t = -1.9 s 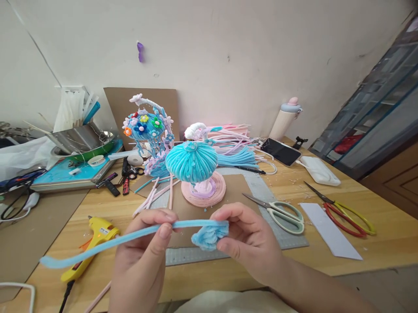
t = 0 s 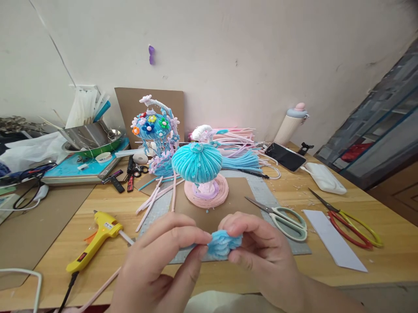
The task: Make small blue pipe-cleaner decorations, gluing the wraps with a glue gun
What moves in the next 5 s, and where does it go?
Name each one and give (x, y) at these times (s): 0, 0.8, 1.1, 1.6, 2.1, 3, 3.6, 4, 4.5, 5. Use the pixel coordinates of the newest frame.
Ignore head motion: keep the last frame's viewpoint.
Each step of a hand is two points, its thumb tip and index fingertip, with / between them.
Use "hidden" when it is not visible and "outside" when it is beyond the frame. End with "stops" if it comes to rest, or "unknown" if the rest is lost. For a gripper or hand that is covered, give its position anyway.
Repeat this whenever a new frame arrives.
blue pipe-cleaner rosette with long tail: (222, 244) (222, 244) (219, 239) (215, 247) (210, 248) (204, 242) (202, 253) (201, 256) (199, 258) (200, 252)
left hand: (201, 248)/(216, 244) (198, 247)/(217, 244) (199, 237)/(208, 236) (194, 247)/(199, 250) (199, 231)/(197, 231) (196, 216)/(203, 216) (199, 240)/(203, 231) (201, 241)/(203, 236) (202, 245)/(201, 246) (192, 238)/(204, 233)
right hand: (230, 256)/(230, 237) (229, 255)/(230, 241) (227, 252)/(232, 231) (228, 254)/(227, 235) (223, 250)/(218, 231) (219, 234)/(215, 217) (217, 249)/(212, 229) (216, 249)/(213, 232) (211, 253)/(212, 217) (212, 255)/(213, 219)

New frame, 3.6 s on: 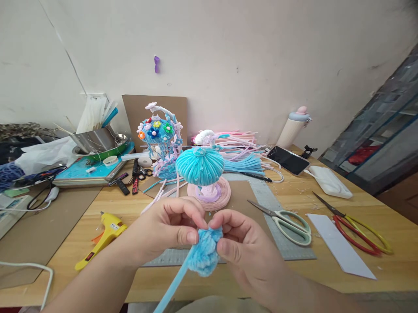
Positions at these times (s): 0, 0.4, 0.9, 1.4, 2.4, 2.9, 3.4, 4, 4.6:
blue pipe-cleaner rosette with long tail: (204, 250) (204, 253) (202, 255) (203, 249) (215, 229) (217, 228) (214, 221) (214, 236) (209, 265)
left hand: (202, 239)/(205, 231) (204, 239)/(206, 235) (205, 243)/(203, 245) (195, 236)/(206, 232) (184, 237)/(200, 237) (190, 243)/(211, 235) (201, 227)/(207, 212) (200, 247)/(205, 223) (203, 295)/(206, 252)
right hand: (218, 247)/(214, 228) (217, 247)/(215, 231) (213, 251)/(214, 217) (214, 253)/(215, 220) (225, 235)/(229, 216) (225, 232)/(231, 213) (216, 230)/(223, 212) (235, 214)/(221, 210) (229, 250)/(225, 237)

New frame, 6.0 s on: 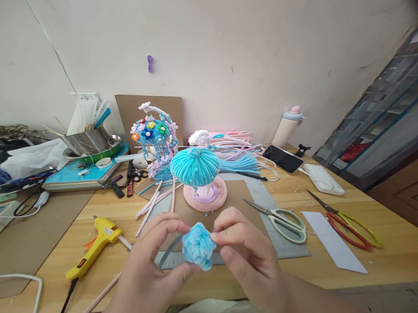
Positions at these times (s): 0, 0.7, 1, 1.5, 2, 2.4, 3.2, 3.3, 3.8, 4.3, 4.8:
blue pipe-cleaner rosette with long tail: (199, 245) (194, 233) (190, 234) (195, 238) (194, 238) (193, 238) (198, 238) (202, 240) (223, 267) (215, 255) (205, 251)
left hand: (188, 254)/(188, 232) (180, 236)/(182, 227) (177, 238)/(179, 229) (181, 240)/(187, 234) (177, 241)/(187, 233) (173, 240)/(183, 234) (178, 240)/(188, 233) (182, 240)/(193, 234) (209, 254)/(215, 253) (201, 249)/(218, 243) (211, 269)/(207, 243)
right hand: (224, 249)/(212, 247) (216, 236)/(211, 223) (220, 223)/(212, 221) (214, 227)/(215, 236) (212, 234)/(212, 234) (229, 210)/(229, 223) (249, 197)/(249, 198) (248, 201)/(237, 196) (230, 250)/(227, 251) (218, 262)/(218, 247) (217, 263)/(220, 247)

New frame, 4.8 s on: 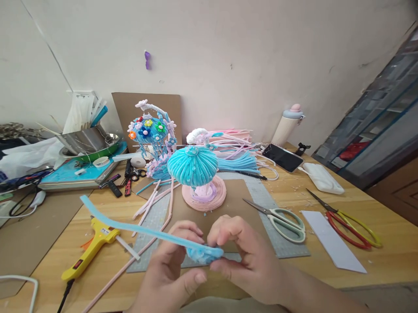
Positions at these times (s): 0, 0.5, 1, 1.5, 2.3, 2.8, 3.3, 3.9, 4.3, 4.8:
blue pipe-cleaner rosette with long tail: (202, 253) (196, 254) (196, 253) (195, 269) (196, 271) (198, 263) (198, 257) (197, 262) stops
left hand: (208, 272)/(204, 245) (194, 255)/(194, 247) (207, 267)/(204, 249) (208, 279)/(208, 269) (214, 278)/(213, 273) (207, 279)/(206, 271) (207, 271)/(204, 266) (210, 272)/(202, 274) stops
right hand: (214, 265)/(217, 249) (214, 256)/(208, 256) (213, 257)/(208, 257) (216, 268)/(210, 264) (210, 268)/(212, 269) (215, 275)/(210, 265) (213, 261)/(207, 257) (213, 263)/(208, 264) (211, 268)/(207, 266) (212, 262)/(209, 271)

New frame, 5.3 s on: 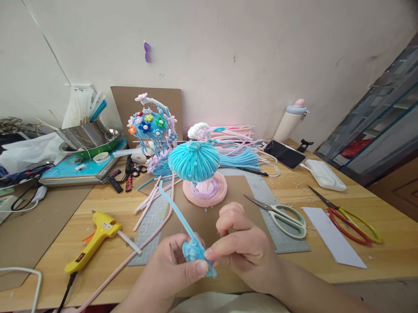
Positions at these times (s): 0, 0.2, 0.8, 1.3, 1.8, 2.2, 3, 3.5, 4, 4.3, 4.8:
blue pipe-cleaner rosette with long tail: (198, 256) (198, 251) (197, 234) (200, 238) (199, 237) (199, 237) (198, 250) (197, 244) (197, 230) (205, 226) (213, 236)
left hand: (212, 263)/(202, 266) (208, 258)/(202, 261) (205, 236)/(204, 237) (207, 236)/(205, 243) (208, 240)/(206, 241) (206, 240)/(206, 241) (210, 257)/(202, 267) (206, 248)/(203, 249) (196, 237)/(200, 234) (207, 251)/(212, 229) (208, 238)/(205, 239)
right hand: (218, 256)/(206, 260) (215, 251)/(204, 252) (217, 235)/(213, 239) (223, 233)/(214, 240) (222, 233)/(215, 244) (221, 236)/(212, 240) (207, 241)/(205, 241) (208, 238)/(207, 237) (202, 233)/(200, 229) (207, 228)/(201, 219) (208, 239)/(207, 240)

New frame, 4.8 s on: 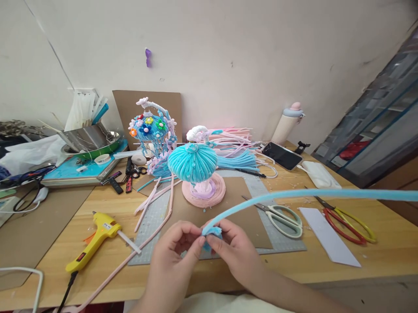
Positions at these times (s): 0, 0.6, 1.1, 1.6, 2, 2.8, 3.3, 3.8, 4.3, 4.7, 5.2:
blue pipe-cleaner rosette with long tail: (210, 235) (221, 258) (218, 257) (219, 258) (219, 256) (219, 254) (219, 257) (217, 237) (217, 237) (213, 255) (208, 243)
left hand: (205, 236)/(203, 237) (204, 261)/(203, 265) (205, 262)/(205, 259) (211, 265)/(207, 263) (205, 262)/(204, 268) (203, 263)/(206, 265) (206, 262)/(202, 258) (204, 244)/(203, 232) (207, 243)/(205, 233) (205, 253)/(206, 247) (202, 236)/(198, 234)
right hand: (206, 237)/(205, 238) (214, 258)/(214, 259) (210, 257)/(214, 259) (208, 266)/(211, 269) (210, 259)/(213, 262) (211, 263)/(212, 263) (210, 266)/(212, 265) (207, 239)/(204, 239) (211, 236)/(204, 244) (218, 226)/(206, 236) (205, 255)/(204, 238)

